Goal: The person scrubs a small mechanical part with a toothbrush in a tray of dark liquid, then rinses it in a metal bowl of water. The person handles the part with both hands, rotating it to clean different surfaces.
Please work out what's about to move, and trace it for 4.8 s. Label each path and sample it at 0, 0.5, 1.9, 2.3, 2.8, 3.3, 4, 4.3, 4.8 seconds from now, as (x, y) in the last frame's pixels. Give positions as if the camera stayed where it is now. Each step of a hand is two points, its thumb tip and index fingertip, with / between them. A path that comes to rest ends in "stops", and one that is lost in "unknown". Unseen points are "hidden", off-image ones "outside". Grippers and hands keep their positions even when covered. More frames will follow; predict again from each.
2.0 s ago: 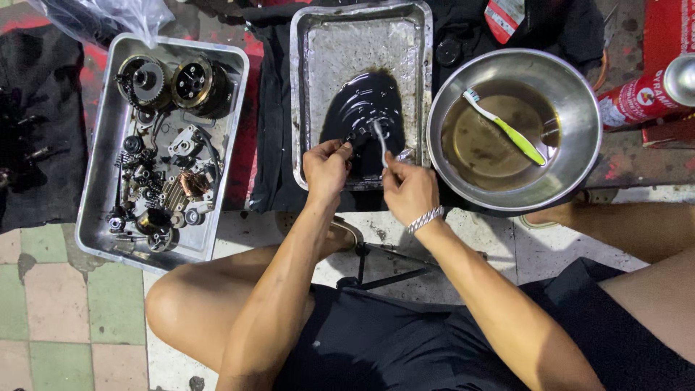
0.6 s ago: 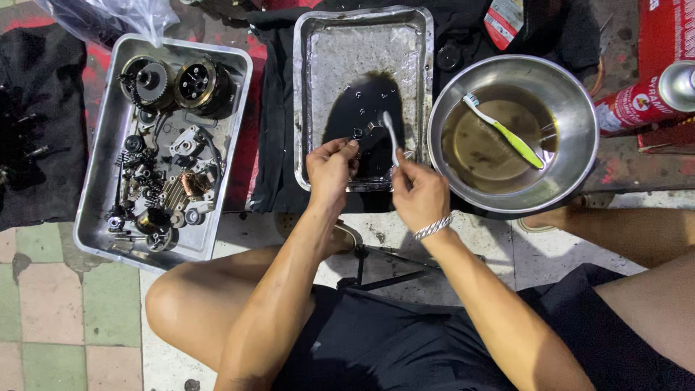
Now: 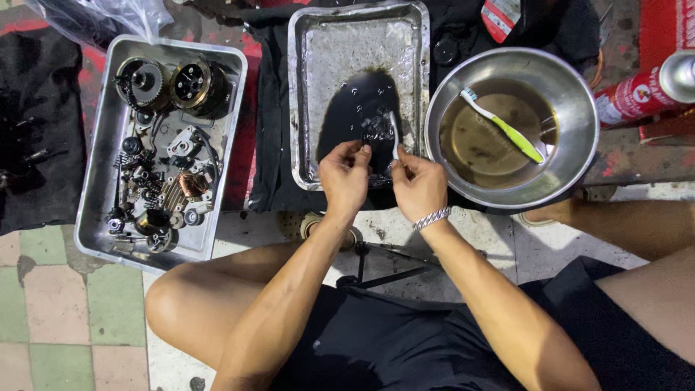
white-grey toothbrush: (395, 150) (380, 159) (380, 160) (386, 162) (384, 165) (377, 168) (384, 162) (380, 173) (374, 167)
small metal forked lever part: (366, 140) (361, 142) (363, 140) (361, 135) (355, 131) (359, 139) (362, 136) (352, 131) (350, 127)
left hand: (367, 145)/(365, 145) (361, 144)/(363, 148) (360, 145)/(362, 148) (355, 136)/(356, 134) (355, 136)/(354, 137) (364, 145)/(370, 138) (364, 145)/(368, 138) (353, 139)/(352, 131) (352, 138)/(355, 130)
right hand: (396, 163)/(399, 151) (379, 171)/(379, 163) (381, 181)/(383, 164) (390, 181)/(388, 161) (388, 184)/(388, 163) (379, 191)/(377, 169) (389, 183)/(387, 162) (386, 195)/(382, 175) (379, 193)/(377, 173)

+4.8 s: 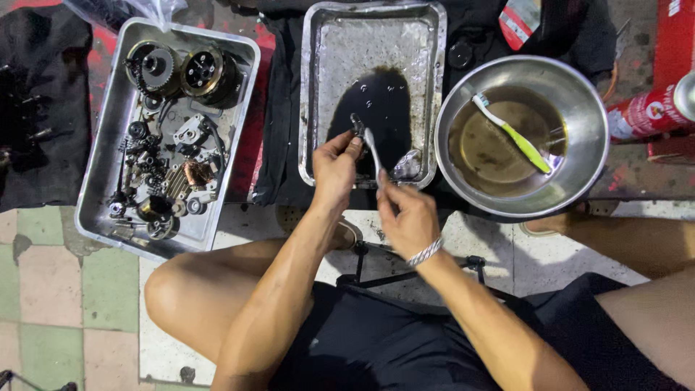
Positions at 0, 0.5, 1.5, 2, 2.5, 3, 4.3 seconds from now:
white-grey toothbrush: (379, 169) (377, 166) (387, 160) (393, 170) (391, 157) (396, 158) (389, 174)
small metal forked lever part: (357, 128) (356, 131) (369, 127) (378, 134) (385, 136) (381, 133) (368, 125)
left hand: (359, 139)/(362, 132) (358, 139)/(362, 130) (371, 140)/(372, 131) (374, 146)/(377, 138) (380, 150)/(379, 141) (374, 145)/(374, 136) (363, 136)/(366, 126)
right hand: (382, 196)/(381, 176) (378, 190)/(377, 174) (387, 184)/(388, 162) (398, 197)/(395, 179) (395, 183)/(394, 164) (399, 184)/(398, 163) (393, 199)/(393, 180)

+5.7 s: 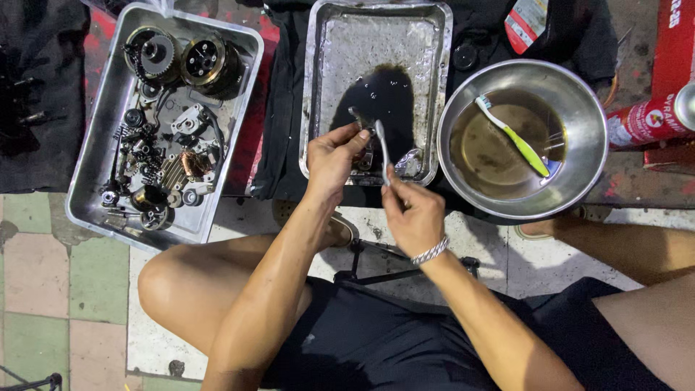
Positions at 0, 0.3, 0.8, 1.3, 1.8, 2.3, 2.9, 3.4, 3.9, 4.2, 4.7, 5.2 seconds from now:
white-grey toothbrush: (387, 163) (395, 159) (397, 162) (389, 161) (389, 164) (387, 168) (390, 156) (388, 164) (395, 151) (396, 151) (392, 166) (397, 163)
small metal forked lever part: (362, 124) (374, 123) (372, 127) (367, 135) (371, 139) (365, 127) (370, 131) (374, 132) (376, 131) (377, 131) (372, 123) (373, 114)
left hand: (366, 134)/(363, 126) (373, 140)/(368, 119) (366, 135)/(364, 123) (369, 144)/(358, 118) (372, 147)/(359, 118) (364, 132)/(350, 113) (370, 136)/(363, 127) (364, 134)/(369, 131) (362, 131)/(368, 135) (364, 131)/(366, 135) (371, 131)/(363, 127) (373, 128)/(363, 115)
right hand: (385, 188)/(388, 169) (395, 184)/(400, 163) (399, 188)/(401, 164) (393, 187)/(393, 169) (393, 191)/(392, 171) (389, 193)/(387, 171) (390, 182)/(390, 167) (389, 189)/(391, 165) (394, 174)/(397, 156) (394, 174)/(397, 154) (391, 189)/(394, 171) (397, 186)/(401, 165)

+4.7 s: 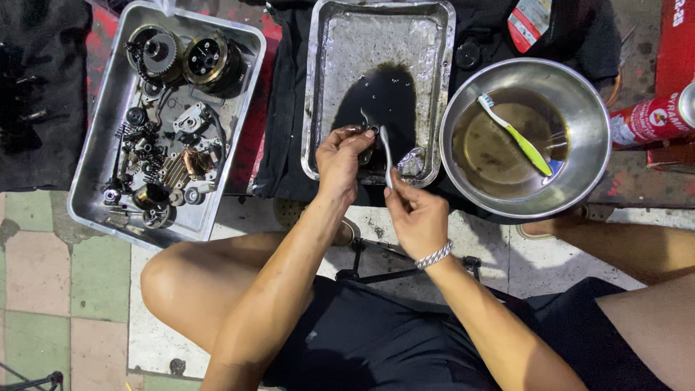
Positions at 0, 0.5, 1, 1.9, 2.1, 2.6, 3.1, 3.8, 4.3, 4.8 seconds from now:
white-grey toothbrush: (389, 168) (394, 165) (395, 162) (420, 167) (400, 165) (410, 160) (412, 155) (421, 159) (409, 146) (407, 154)
small metal forked lever part: (369, 125) (371, 116) (373, 115) (382, 115) (383, 114) (381, 123) (388, 107) (368, 105) (384, 126) (387, 123)
left hand: (369, 134)/(360, 129) (370, 130)/(361, 117) (368, 129)/(366, 111) (375, 129)/(375, 112) (366, 133)/(371, 116) (362, 136)/(375, 122) (370, 127)/(377, 109) (360, 119)/(359, 103) (375, 135)/(379, 122) (377, 132)/(380, 120)
right hand: (388, 191)/(391, 173) (394, 188)/(398, 167) (398, 187)/(398, 163) (436, 169)/(428, 170) (404, 189)/(403, 167) (424, 175)/(412, 165) (416, 173)/(420, 156) (436, 167)/(420, 172) (413, 170)/(416, 155) (411, 175)/(413, 156)

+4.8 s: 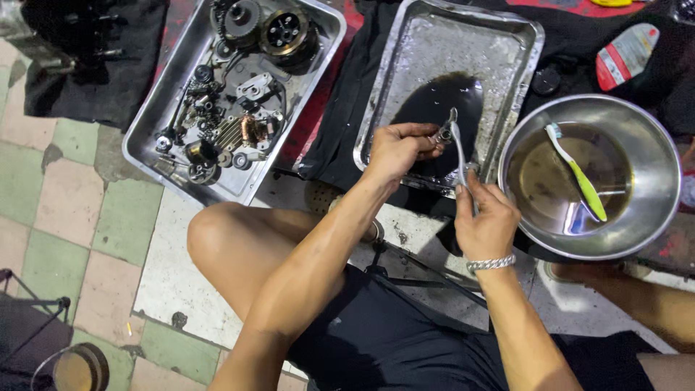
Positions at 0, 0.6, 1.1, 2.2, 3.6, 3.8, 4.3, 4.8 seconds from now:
white-grey toothbrush: (462, 166) (463, 160) (463, 163) (459, 162) (494, 168) (498, 163) (469, 173) (485, 174)
small metal forked lever part: (445, 133) (448, 132) (449, 129) (447, 115) hidden (445, 152) (471, 102) (448, 96)
left hand: (433, 139)/(438, 128) (435, 141)/(440, 128) (436, 138)/(441, 125) (441, 129)/(444, 115) (427, 165)/(431, 159) (430, 151)/(444, 141) (449, 123)/(467, 99) (437, 114)/(443, 91)
right hand: (461, 187)/(467, 169) (462, 183)/(469, 167) (463, 187)/(469, 171) (457, 187)/(464, 169) (503, 174)/(493, 169) (506, 171)/(509, 160) (467, 183)/(455, 180) (497, 180)/(469, 177)

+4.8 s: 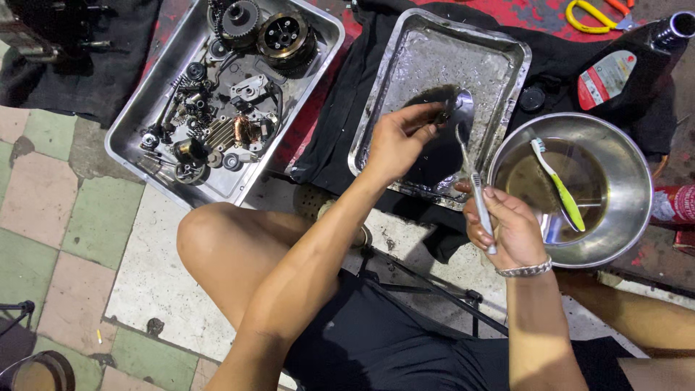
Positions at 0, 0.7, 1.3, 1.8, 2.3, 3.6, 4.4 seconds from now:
white-grey toothbrush: (477, 187) (453, 180) (469, 181) (469, 176) (468, 181) (437, 196) (441, 189)
small metal forked lever part: (445, 112) (445, 126) (445, 138) (449, 151) (453, 157) (428, 136) (432, 139)
left hand: (434, 128)/(440, 107) (431, 143)/(439, 122) (431, 153)/(440, 135) (431, 157)/(445, 145) (439, 154)/(447, 155) (425, 130)/(430, 133) (423, 136)/(416, 135)
right hand: (489, 193)/(462, 190) (452, 198)/(460, 180) (469, 195)/(475, 182) (472, 194)/(477, 181) (469, 193)/(460, 190) (439, 213)/(441, 200) (434, 206)/(438, 197)

